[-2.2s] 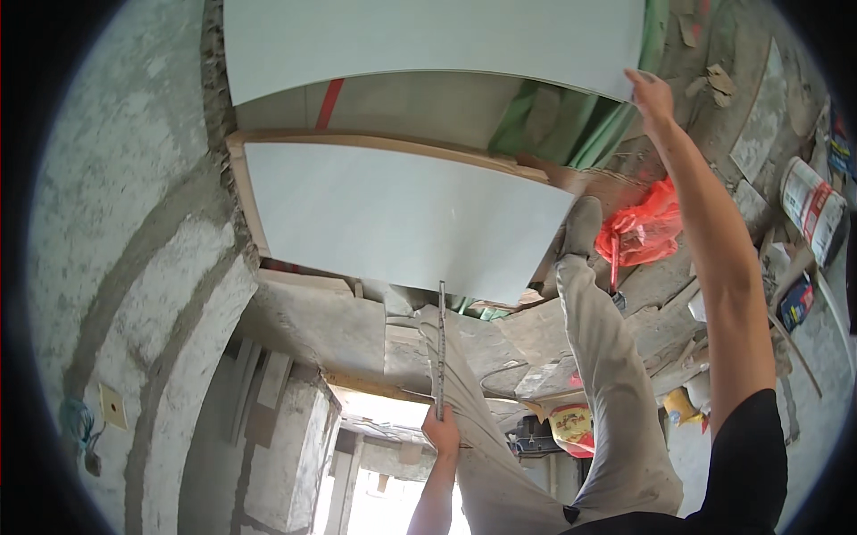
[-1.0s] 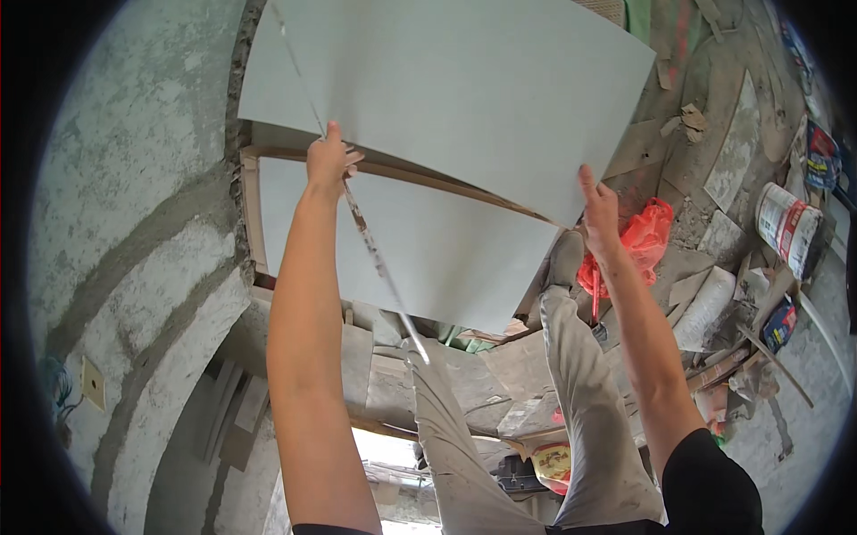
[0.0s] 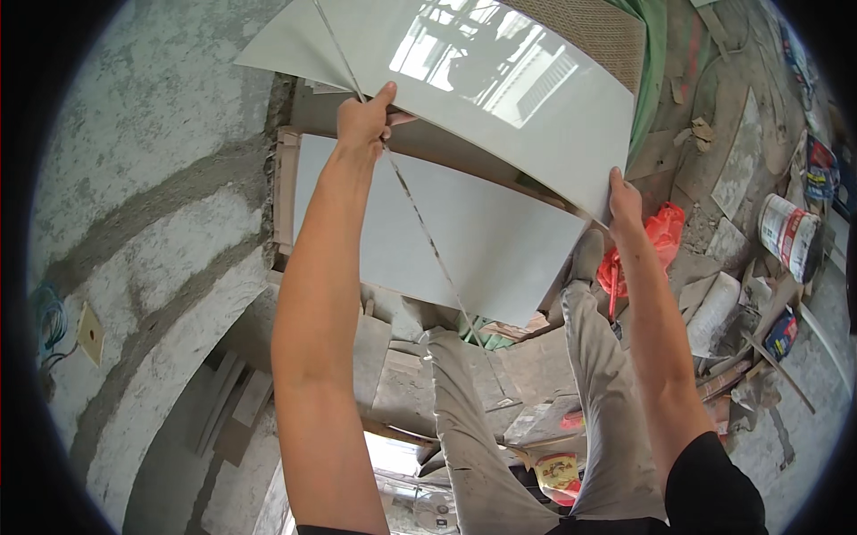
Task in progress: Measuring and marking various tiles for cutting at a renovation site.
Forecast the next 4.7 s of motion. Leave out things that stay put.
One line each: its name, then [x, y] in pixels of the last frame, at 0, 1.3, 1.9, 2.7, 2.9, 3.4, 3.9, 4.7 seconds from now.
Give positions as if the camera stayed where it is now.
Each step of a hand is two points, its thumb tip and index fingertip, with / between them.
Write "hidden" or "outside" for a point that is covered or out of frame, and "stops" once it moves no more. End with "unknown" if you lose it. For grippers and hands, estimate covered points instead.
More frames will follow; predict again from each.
large light grey tile: [462, 74] [406, 262] [403, 238] [416, 233] [416, 233] [444, 234] [458, 234] [469, 239]
large light grey tile: [435, 234] [435, 234] [435, 234] hidden hidden hidden [538, 267] [591, 270]
metal measuring tape strip: [383, 144] [370, 334] [353, 312] [381, 318] [386, 309] [422, 323] [459, 321] [436, 288]
left hand: [398, 78]/[400, 95] [380, 314]/[393, 318] [345, 277]/[355, 285] [370, 280]/[381, 284] [387, 285]/[398, 291] [437, 305]/[439, 314] [465, 287]/[461, 300] [449, 273]/[451, 280]
right hand: [614, 167]/[606, 182] [580, 294]/[577, 305] [515, 283]/[523, 298] [549, 306]/[556, 312] [555, 309]/[556, 319] [540, 273]/[546, 277] [536, 281]/[532, 281] [593, 291]/[594, 286]

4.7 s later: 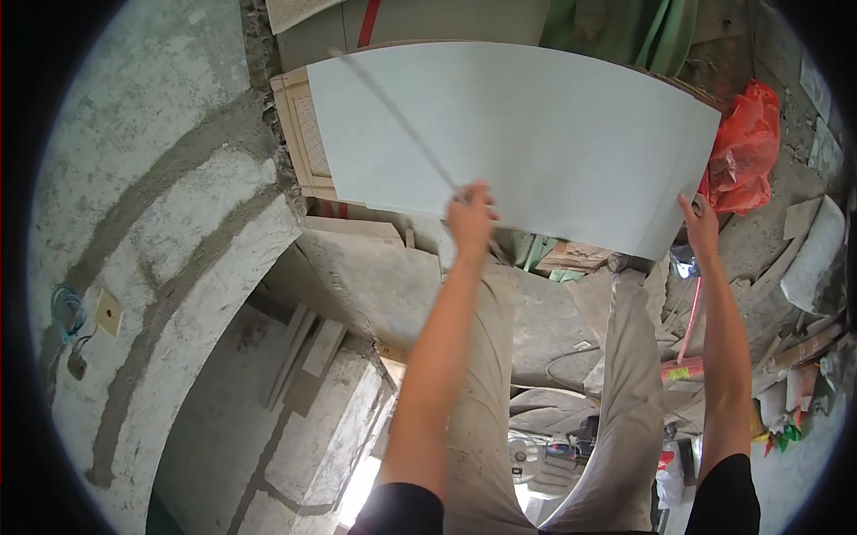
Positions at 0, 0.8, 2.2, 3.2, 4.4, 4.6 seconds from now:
large light grey tile: [502, 134] [447, 117] [577, 160] [485, 134] stops
large light grey tile: [676, 167] [657, 148] [621, 157] stops
metal measuring tape strip: [466, 201] [291, 171] [669, 139] [728, 209] [728, 203] [723, 203]
left hand: [479, 179]/[487, 190] [300, 152]/[290, 158] outside [559, 248]/[590, 230] [558, 243]/[579, 223] [557, 243]/[576, 225]
right hand: [683, 199]/[684, 194] [618, 161]/[642, 178] [684, 239]/[679, 230] [740, 221]/[742, 218] [729, 201]/[735, 200] [726, 206]/[731, 205]

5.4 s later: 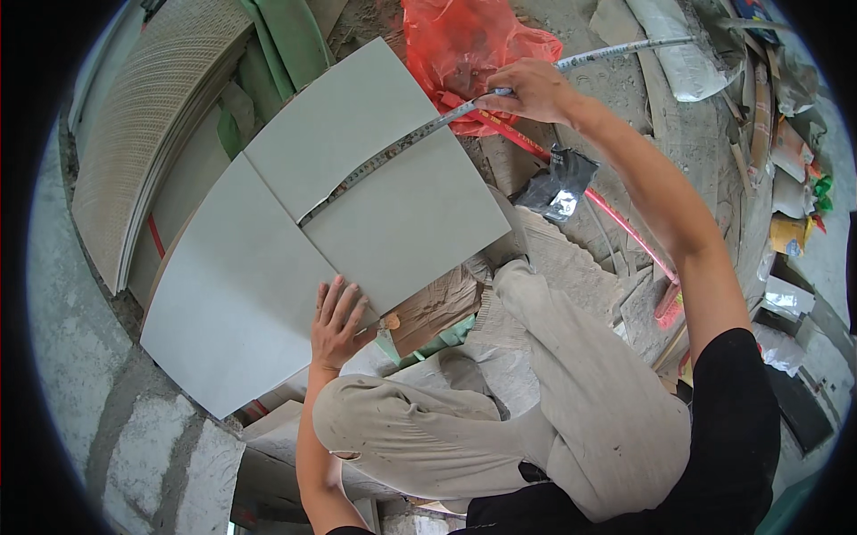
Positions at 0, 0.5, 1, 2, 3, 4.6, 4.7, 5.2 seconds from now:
large light grey tile: [230, 288] [228, 289] [229, 289] [230, 315] [230, 313] [228, 293] [226, 293] [255, 296]
metal measuring tape strip: [475, 104] [468, 108] [466, 109] [614, 23] stops
left hand: [374, 321]/[366, 298] [370, 323]/[363, 301] [370, 324]/[362, 300] [380, 322]/[369, 297] [254, 355]/[266, 374] [248, 356]/[257, 373] [255, 359]/[262, 380] [375, 330]/[349, 317]
right hand: [480, 107]/[506, 95] [475, 110]/[498, 98] [478, 109]/[496, 96] [257, 149]/[253, 134] [186, 267]/[170, 256] [171, 267]/[155, 250] [176, 280]/[159, 261] [237, 166]/[229, 146]

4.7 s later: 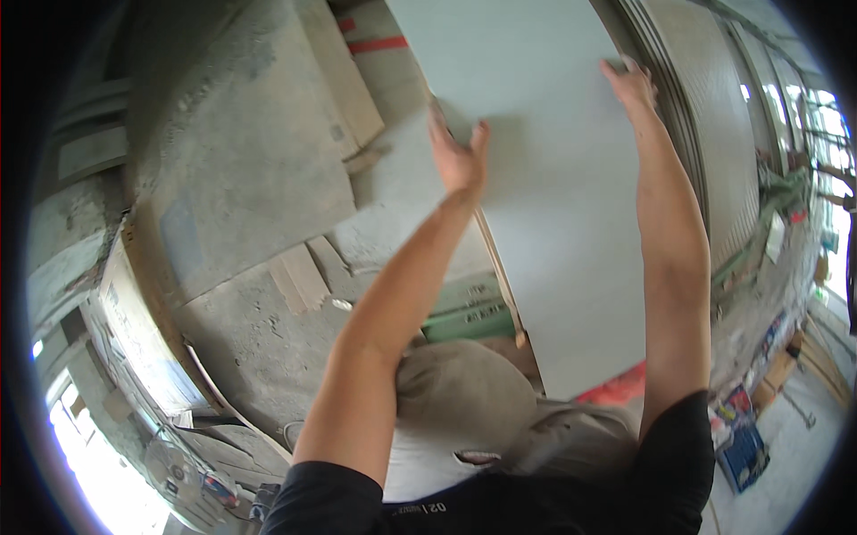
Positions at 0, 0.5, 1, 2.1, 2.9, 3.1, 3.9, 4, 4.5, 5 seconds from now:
large light grey tile: [542, 100] [542, 159] [558, 152] [540, 105] [511, 100] [562, 139] [587, 174] [605, 183] [587, 155] [587, 155]
left hand: [482, 122]/[431, 100] [500, 323]/[529, 311] [522, 321]/[544, 310] [488, 152]/[453, 114] [510, 267]/[532, 240] [524, 319]/[549, 314] [520, 321]/[542, 316] [518, 319]/[540, 315] [363, 347]/[361, 323] [328, 440]/[315, 401]
right hand: [598, 61]/[622, 52] [661, 242]/[672, 237] [662, 236]/[673, 235] [619, 69]/[638, 60] [642, 164]/[649, 161] [670, 254]/[674, 250] [671, 255]/[674, 256] [666, 261]/[672, 263] [476, 498]/[472, 498] [252, 506]/[249, 500]

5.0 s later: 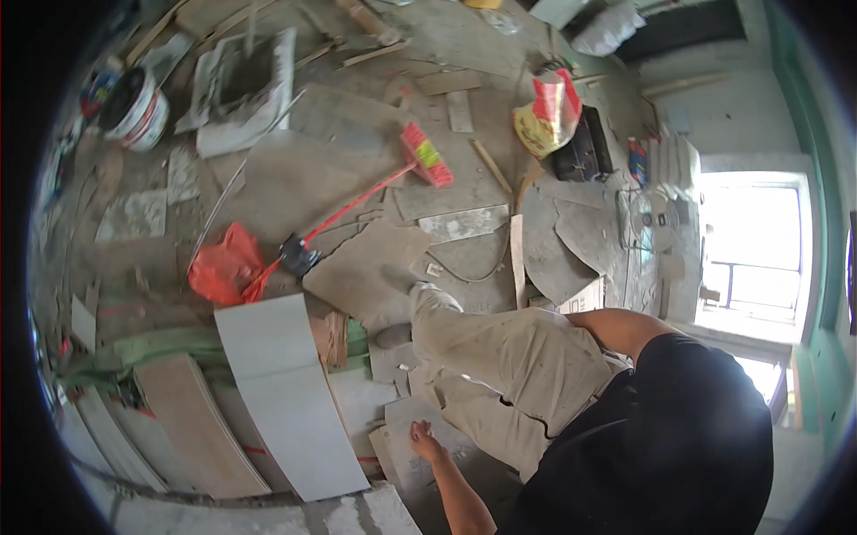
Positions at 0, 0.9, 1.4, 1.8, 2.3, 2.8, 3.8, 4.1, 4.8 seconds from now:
left hand: [413, 422]/[415, 419] [492, 250]/[481, 257] [543, 166]/[532, 169] [574, 156]/[565, 157] [578, 140]/[567, 137] [579, 143]/[571, 140] [578, 141]/[570, 131] stops
right hand: [533, 320]/[535, 317] [583, 211]/[580, 215] [611, 201]/[608, 208] [607, 153]/[604, 155] [592, 149]/[583, 153] [575, 154]/[573, 152] [575, 145]/[575, 147] [576, 146]/[578, 149] [571, 145]/[574, 144]

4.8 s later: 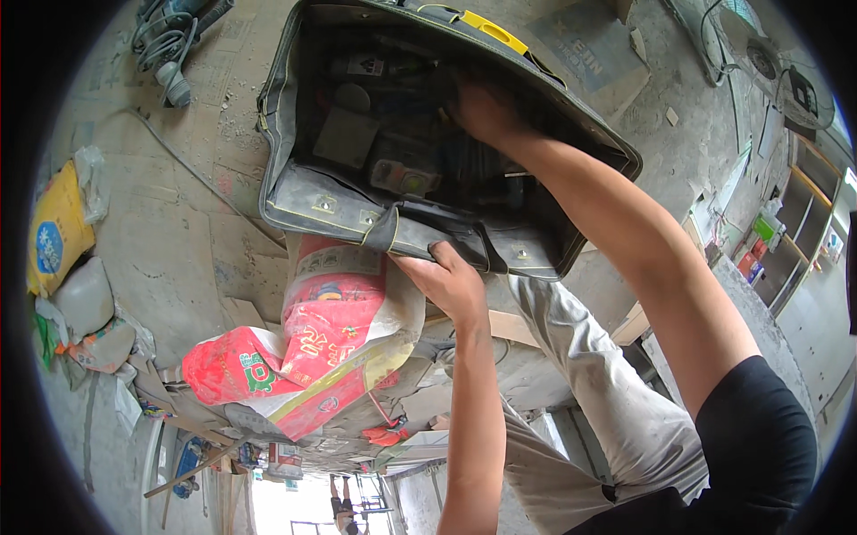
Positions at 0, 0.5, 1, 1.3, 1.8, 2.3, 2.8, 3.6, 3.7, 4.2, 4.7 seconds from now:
black tool bag with yellow handle: [435, 140] [446, 138] [454, 136] [453, 139] [449, 139] [452, 137] [450, 141] [451, 140] [445, 141] [438, 145] [433, 129]
left hand: [433, 249]/[390, 238] [434, 241]/[398, 229] [436, 236]/[402, 221] [432, 241]/[397, 225] [428, 244]/[395, 228] [438, 238]/[401, 219] [435, 237]/[397, 221] [434, 250]/[389, 240] [435, 253]/[389, 243] [440, 249]/[400, 244] [444, 238]/[407, 224]
right hand: [445, 95]/[449, 63] [402, 147]/[401, 112] [515, 167]/[529, 136] [533, 186]/[547, 174] [497, 185]/[516, 176] [533, 122]/[537, 120] [542, 164]/[543, 151] [525, 210]/[527, 196] [512, 217]/[517, 206] [344, 146]/[330, 133] [444, 130]/[461, 119]

